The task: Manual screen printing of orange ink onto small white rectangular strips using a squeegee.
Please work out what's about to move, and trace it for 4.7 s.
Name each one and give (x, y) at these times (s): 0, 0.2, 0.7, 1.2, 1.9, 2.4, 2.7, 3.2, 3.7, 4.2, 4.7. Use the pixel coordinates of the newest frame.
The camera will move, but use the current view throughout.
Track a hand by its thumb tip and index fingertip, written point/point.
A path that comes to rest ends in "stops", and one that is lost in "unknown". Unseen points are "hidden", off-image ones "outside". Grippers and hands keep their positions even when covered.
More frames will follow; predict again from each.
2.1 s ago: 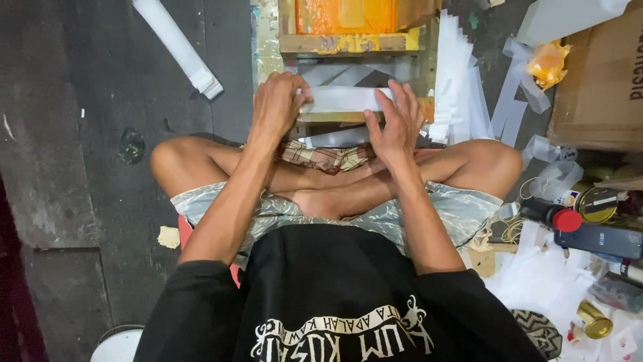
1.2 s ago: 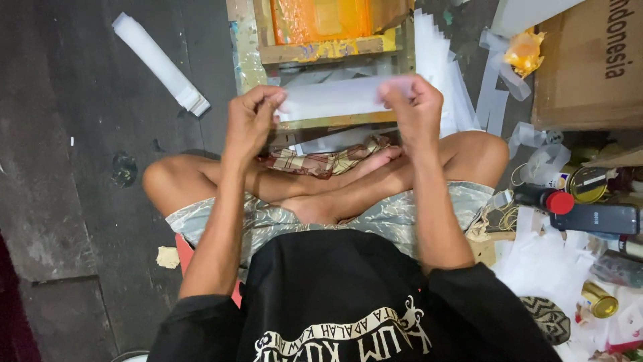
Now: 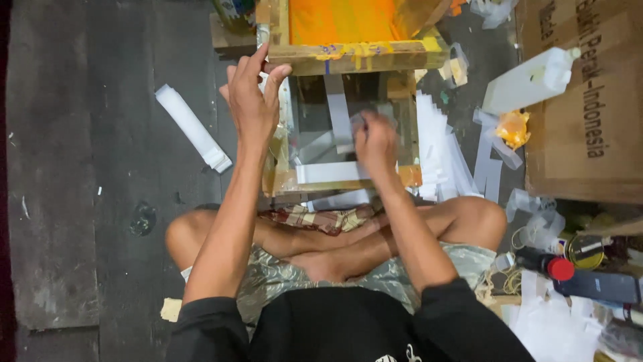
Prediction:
wooden screen frame with orange ink: (352, 28) (356, 28) (360, 28) (357, 30) (345, 68) (339, 91) (338, 104) (338, 104) (338, 104) (338, 104) (339, 46)
wooden squeegee: (420, 14) (420, 14) (420, 14) (420, 14) (420, 14) (420, 14) (420, 14) (420, 14) (420, 14) (420, 14) (384, 49)
translucent white strip: (339, 113) (336, 101) (345, 98) (344, 98) (345, 134) hidden hidden hidden hidden hidden hidden
flat stack of white strips: (342, 172) (342, 172) (342, 172) (342, 172) (342, 172) (342, 172) (345, 176) (352, 161) (345, 162) stops
left hand: (292, 67)/(271, 44) (292, 56)/(271, 33) (293, 55)/(275, 32) (294, 51)/(274, 31) (298, 122)/(283, 108) (294, 143)/(276, 128) (325, 192)/(314, 166) (309, 163)/(317, 162) (313, 171)/(315, 155) (319, 158)/(309, 138) (301, 66)/(284, 63)
right hand: (362, 129)/(362, 114) (343, 143)/(343, 141) (346, 147)/(346, 136) (345, 147)/(347, 131) (359, 172)/(359, 161) (363, 180)/(367, 162) (362, 195)/(367, 162) (389, 159)/(381, 162) (385, 167)/(374, 152) (375, 166)/(382, 144) (383, 67)/(393, 60)

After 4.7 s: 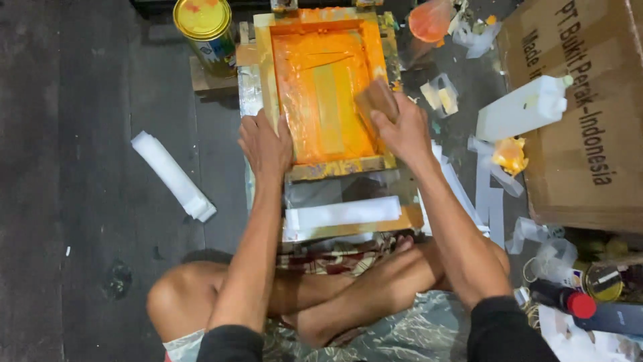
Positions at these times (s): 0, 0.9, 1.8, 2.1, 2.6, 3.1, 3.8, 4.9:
wooden screen frame with orange ink: (323, 93) (324, 103) (326, 117) (324, 100) (324, 102) (321, 106) (321, 100) (323, 114)
wooden squeegee: (376, 105) (335, 161) (332, 161) (332, 133) (322, 98) (331, 143) (324, 66) (331, 153)
right hand: (372, 115)/(382, 107) (350, 169)/(334, 155) (349, 163)/(335, 157) (344, 141)/(335, 132) (342, 107)/(328, 95) (343, 148)/(334, 136) (339, 73)/(332, 60) (350, 157)/(336, 149)

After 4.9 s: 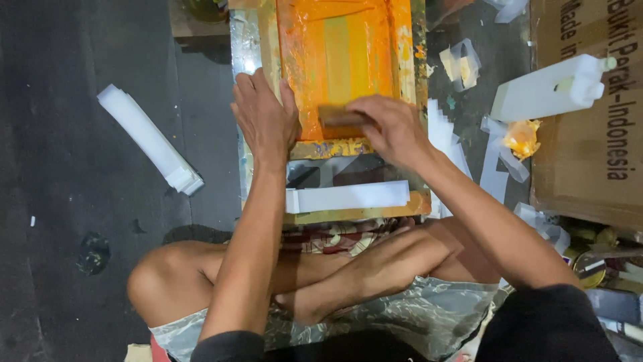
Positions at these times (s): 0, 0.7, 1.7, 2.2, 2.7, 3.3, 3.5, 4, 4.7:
wooden screen frame with orange ink: (337, 65) (338, 45) (337, 48) (353, 75) (340, 52) (369, 102) (443, 139) (443, 139) (330, 43)
wooden squeegee: (346, 118) (340, 13) (340, 21) (357, 131) (339, 19) (441, 131) (492, 152) (474, 138) (326, 16)
left hand: (283, 79)/(266, 73) (282, 78)/(263, 66) (284, 79)/(262, 67) (285, 83)/(268, 74) (284, 83)/(265, 70) (309, 96)/(297, 67) (415, 136)/(411, 105) (387, 113)/(387, 85) (276, 82)/(252, 69)
right hand: (363, 121)/(349, 110) (353, 28)/(344, 5) (353, 33)/(348, 15) (369, 141)/(359, 123) (350, 31)/(345, 12) (448, 151)/(456, 136) (501, 173)/(498, 163) (490, 155)/(494, 135) (338, 28)/outside

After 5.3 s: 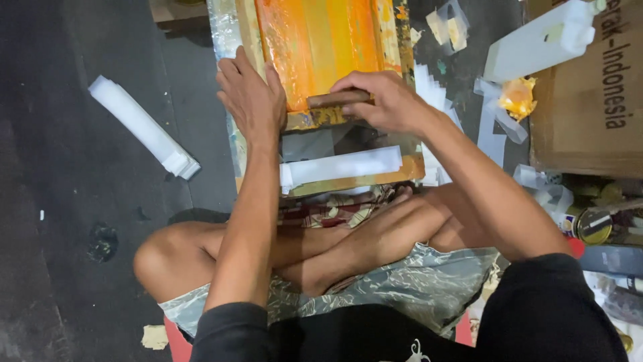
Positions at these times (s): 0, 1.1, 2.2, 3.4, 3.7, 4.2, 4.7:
wooden screen frame with orange ink: (320, 50) (314, 25) (316, 17) (333, 18) (323, 40) (322, 13) (322, 13)
wooden squeegee: (338, 100) (330, 79) (388, 46) stops
translucent white strip: hidden hidden hidden (321, 127) (353, 143) (117, 114) (175, 166)
left hand: (268, 69)/(242, 50) (266, 62)/(238, 45) (290, 130)/(253, 91) (293, 70)/(244, 47) (293, 128)/(258, 99) (137, 167)/(130, 156) (157, 150)/(167, 147)
right hand: (349, 112)/(331, 94) (338, 85)/(327, 67) (396, 67)/(413, 38) (373, 159)/(369, 149) (426, 133)/(425, 120) (123, 101)/(84, 74) (164, 145)/(156, 121)

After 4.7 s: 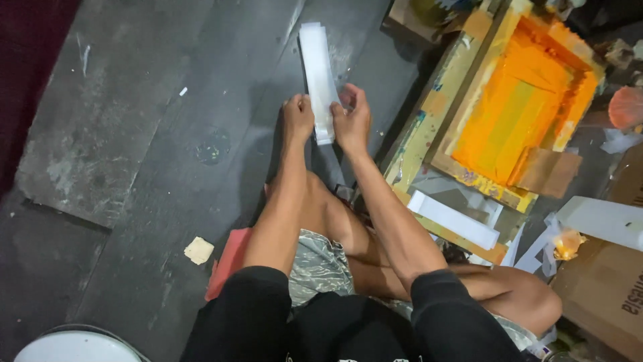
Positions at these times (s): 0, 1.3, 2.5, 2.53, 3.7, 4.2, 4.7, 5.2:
translucent white strip: (328, 126) hidden (328, 82) (327, 62) hidden hidden hidden hidden
thick bundle of white strips: (318, 80) (309, 72) (271, 103) (272, 108) (274, 93) (273, 94) (289, 79) (299, 71)
left hand: (306, 97)/(305, 98) (288, 85)/(302, 96) (269, 80)/(285, 97) (271, 80)/(286, 96) (253, 63)/(266, 62) (219, 41)/(220, 34) (242, 25)/(234, 8) (295, 75)/(289, 77)
right hand: (335, 105)/(347, 85) (328, 108)/(333, 91) (350, 100)/(346, 97) (351, 102)/(348, 100) (316, 123)/(311, 118) (326, 118)/(317, 112) (320, 115)/(315, 105) (306, 98)/(311, 99)

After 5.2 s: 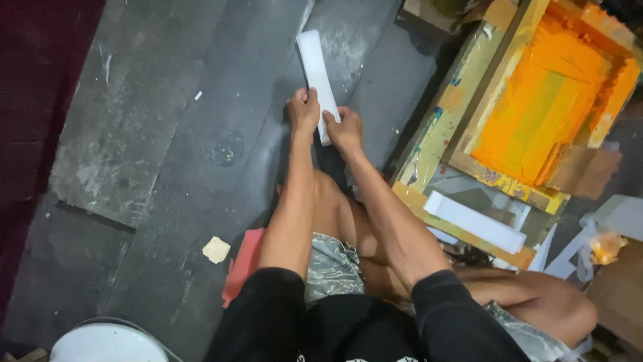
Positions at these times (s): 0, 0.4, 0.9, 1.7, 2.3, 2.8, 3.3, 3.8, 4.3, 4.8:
wooden screen frame with orange ink: (541, 104) (541, 104) (541, 104) (541, 104) (541, 104) (524, 152) (610, 156) (636, 152) (633, 150) (631, 150)
translucent white strip: hidden hidden hidden (499, 230) (537, 232) (495, 250) (508, 182) (519, 161) stops
left hand: (315, 91)/(309, 92) (320, 90)/(310, 80) (436, 215)/(448, 194) (476, 218)/(474, 219) (475, 222)/(483, 221) (452, 171)/(451, 144) (572, 151)/(560, 113) (603, 138)/(595, 108) (599, 136)/(588, 108) (600, 136)/(588, 107)
right hand: (325, 114)/(331, 114) (368, 123)/(369, 113) (480, 231)/(497, 216) (480, 237)/(506, 222) (546, 231)/(552, 222) (509, 236)/(502, 228) (526, 187)/(548, 182) (486, 200)/(500, 181) (503, 201)/(507, 187) (500, 202)/(507, 186)

